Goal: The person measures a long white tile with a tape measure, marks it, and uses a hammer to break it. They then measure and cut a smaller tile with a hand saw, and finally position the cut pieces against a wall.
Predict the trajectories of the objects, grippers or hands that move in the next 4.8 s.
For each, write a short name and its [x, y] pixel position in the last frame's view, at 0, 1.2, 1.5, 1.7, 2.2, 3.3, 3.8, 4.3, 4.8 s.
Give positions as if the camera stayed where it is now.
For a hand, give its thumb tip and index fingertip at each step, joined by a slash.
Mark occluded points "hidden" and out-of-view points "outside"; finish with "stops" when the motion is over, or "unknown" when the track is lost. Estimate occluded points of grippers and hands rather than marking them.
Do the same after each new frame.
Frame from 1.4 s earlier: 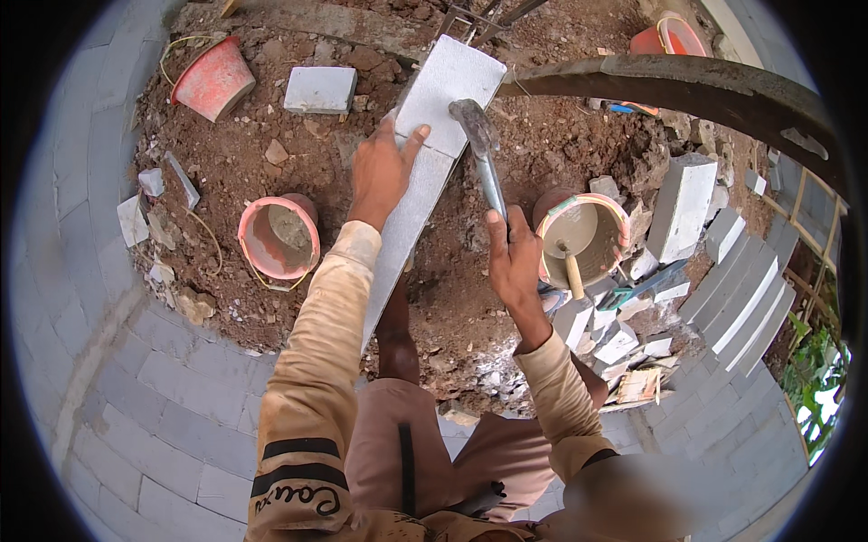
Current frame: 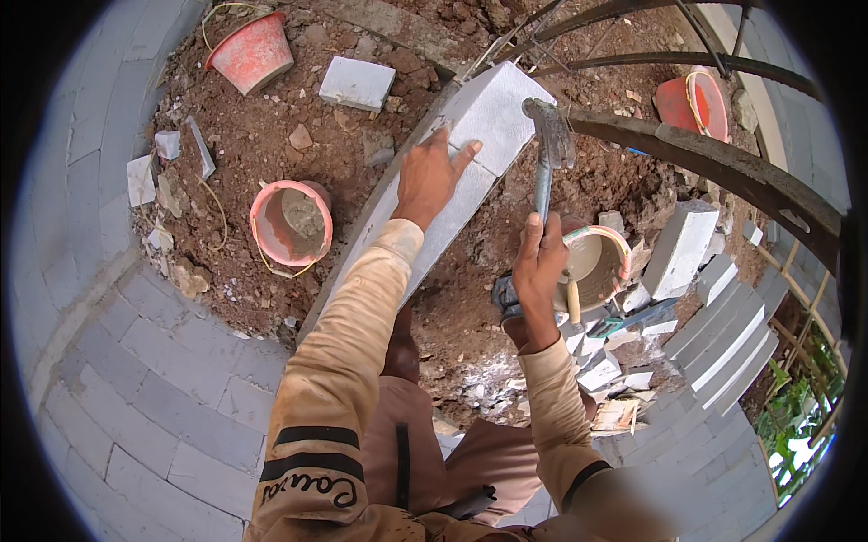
claw hammer with metal handle: [544, 173] [539, 148] [534, 150] [530, 149] [507, 160] [480, 241] [542, 296] [607, 389] [584, 335]
left hand: [475, 145]/[442, 128] [486, 143]/[449, 135] [483, 142]/[443, 133] [481, 143]/[442, 131] [474, 143]/[441, 130] [414, 225]/[382, 197] [410, 222]/[381, 194] [399, 217]/[369, 187] [398, 228]/[358, 194]
right hand: [534, 210]/[533, 233] [538, 190]/[538, 209] [531, 191]/[533, 204] [531, 191]/[531, 210] [512, 202]/[522, 216] [487, 273]/[498, 282] [538, 322]/[535, 337] [603, 393]/[598, 397] [579, 351]/[584, 344]

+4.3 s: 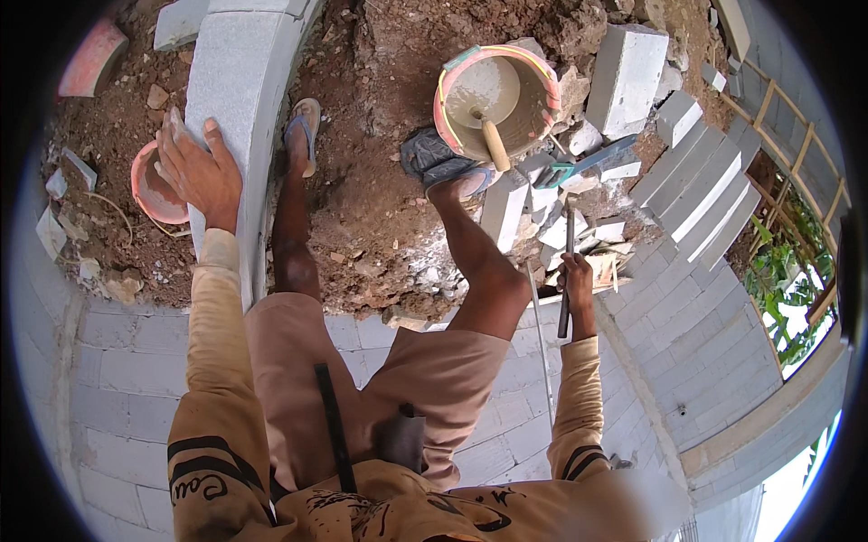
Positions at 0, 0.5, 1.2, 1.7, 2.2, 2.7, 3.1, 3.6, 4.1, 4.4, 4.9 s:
claw hammer with metal handle: [570, 248] [525, 187] [551, 182] stops
orange tape measure with yellow blade: hidden hidden hidden hidden [510, 203] [525, 203] [536, 204] [455, 227] [413, 227] [371, 251] [455, 392]
left hand: [212, 119]/[176, 107] [193, 132]/[147, 123] [478, 165]/[470, 160] [610, 200]/[606, 182] [383, 207]/[372, 190] [361, 230]/[345, 214] [450, 232]/[437, 193] [443, 203]/[455, 195] [391, 207]/[342, 178] [350, 233]/[350, 217] [34, 313]/[36, 293]
right hand: [566, 254]/[561, 258] [529, 208]/[533, 198] [541, 187]/[553, 174] [561, 196]/[556, 181] [508, 200]/[517, 188] [470, 147]/[468, 141] [546, 198]/[538, 193] [478, 213]/[474, 191] [397, 266]/[403, 206] [355, 287]/[347, 226] [514, 300]/[493, 253]

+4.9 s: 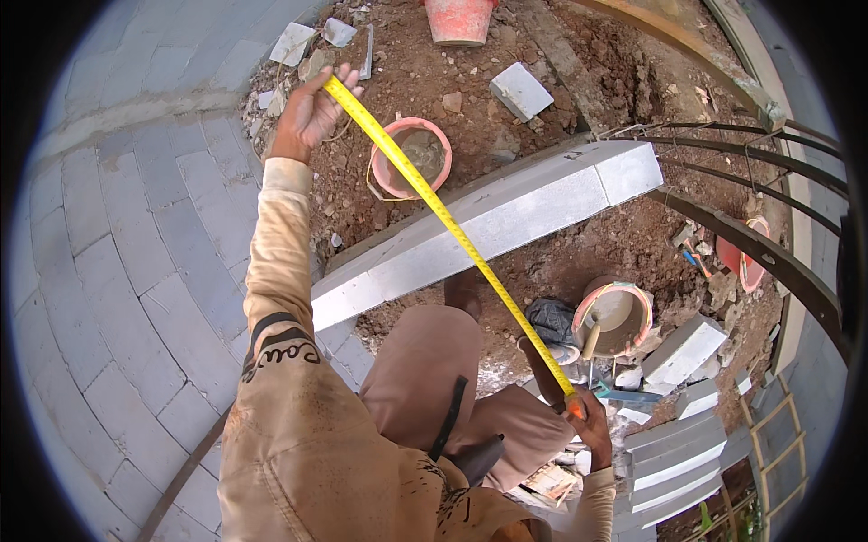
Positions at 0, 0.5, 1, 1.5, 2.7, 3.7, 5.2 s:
orange tape measure with yellow blade: [575, 406] [512, 278] [596, 404] [579, 371] [564, 323] [560, 324] [589, 328]
left hand: [326, 68]/[337, 67] [452, 170]/[468, 176] [401, 64]/[412, 67] [412, 75]/[424, 75] [420, 74]/[426, 69] [418, 75]/[425, 70] [453, 55]/[461, 53]
right hand: [565, 417]/[572, 386] [493, 289]/[508, 258] [571, 417]/[588, 391] [557, 383]/[576, 357] [545, 333]/[565, 308] [542, 334]/[561, 309] [567, 337]/[588, 313]

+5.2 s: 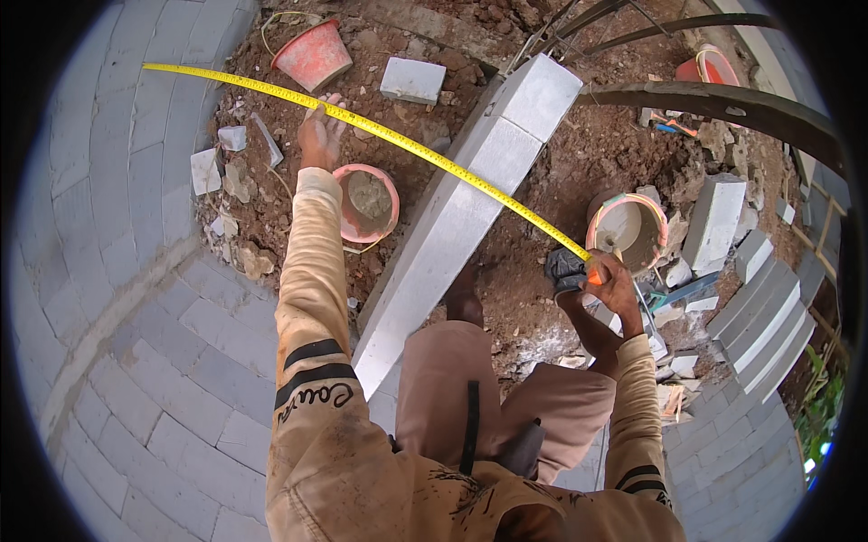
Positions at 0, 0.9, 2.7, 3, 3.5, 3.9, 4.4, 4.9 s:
orange tape measure with yellow blade: [595, 272] [653, 186] [632, 226] [594, 288] [597, 351] [571, 404] [510, 424] [496, 479]
left hand: [317, 106]/[324, 97] [370, 13]/[373, 8] [373, 47]/[377, 41] [457, 187]/[464, 187] [532, 302]/[541, 298] [556, 381]/[558, 364] [489, 414]/[494, 396] [512, 434]/[521, 430]
right hand: [584, 287]/[592, 253] [639, 201]/[649, 170] [617, 238]/[626, 199] [579, 310]/[587, 263] [587, 364]/[591, 328] [561, 408]/[564, 380] [478, 405]/[482, 401] [315, 386]/[320, 386]

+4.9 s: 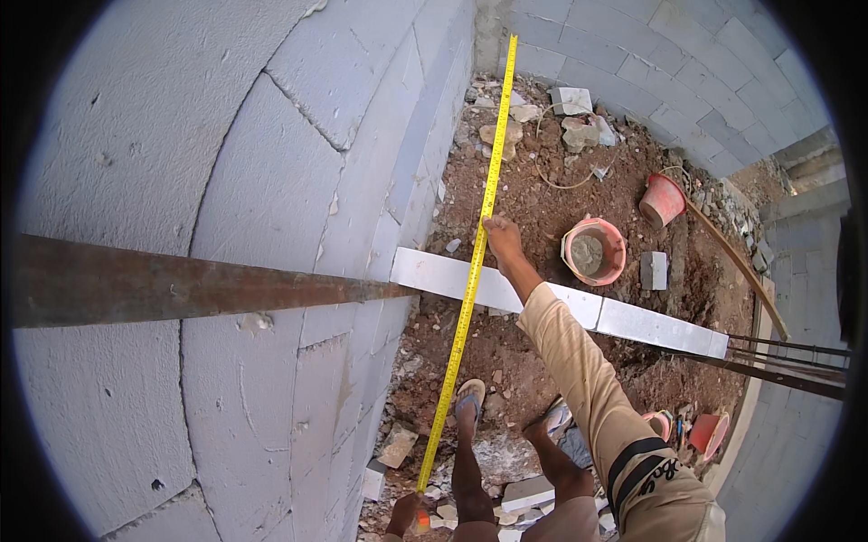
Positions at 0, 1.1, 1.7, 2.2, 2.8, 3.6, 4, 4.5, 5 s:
orange tape measure with yellow blade: [420, 520] [415, 345] [403, 334] [401, 338] [399, 338] [402, 338] [403, 335] [403, 337] [465, 368]
left hand: [423, 491]/[427, 495] [419, 312]/[425, 327] [410, 298]/[417, 315] [407, 303]/[414, 319] [407, 305]/[414, 321] [409, 304]/[417, 320] [410, 303]/[418, 319] [409, 303]/[417, 319] [469, 334]/[475, 348]
right hand: [482, 223]/[477, 230] [535, 348]/[529, 348] [552, 389]/[547, 388] [558, 389]/[553, 386] [557, 397]/[553, 396] [561, 399]/[558, 398] [560, 401]/[556, 400] [562, 401]/[558, 400] [558, 411]/[555, 408]

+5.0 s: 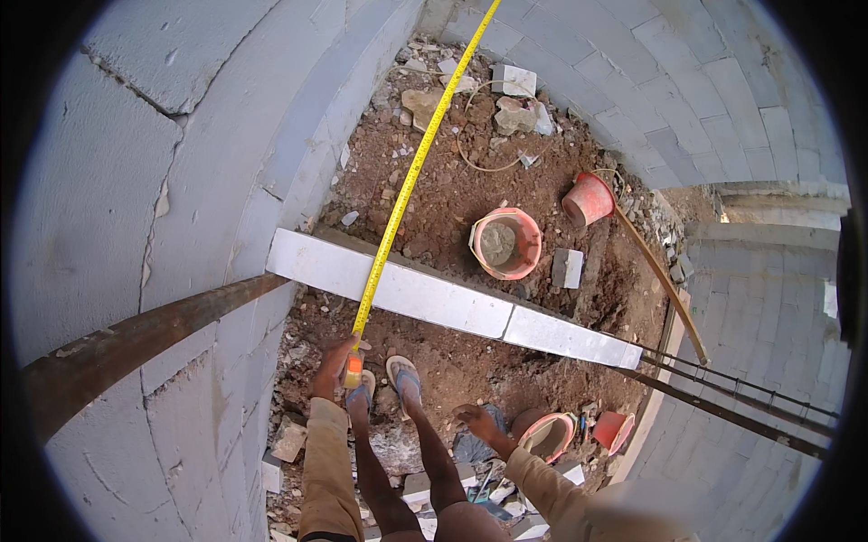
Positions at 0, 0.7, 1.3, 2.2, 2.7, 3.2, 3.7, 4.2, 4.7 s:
orange tape measure with yellow blade: [353, 370] [359, 353] [356, 353] [356, 353] [355, 354] [350, 354] [350, 354] [350, 353] [351, 367]
left hand: [356, 333]/[364, 346] [366, 316]/[374, 331] [366, 316]/[373, 332] [367, 316]/[374, 332] [364, 317]/[373, 333] [358, 319]/[366, 334] [358, 317]/[366, 333] [359, 317]/[368, 332] [356, 329]/[364, 339]
right hand: [455, 414]/[452, 410] [475, 423]/[471, 421] [474, 422]/[470, 421] [474, 422]/[469, 422] [471, 420]/[469, 417] [472, 421]/[468, 418] [474, 421]/[470, 417] [474, 422]/[469, 421] [464, 427]/[461, 425]

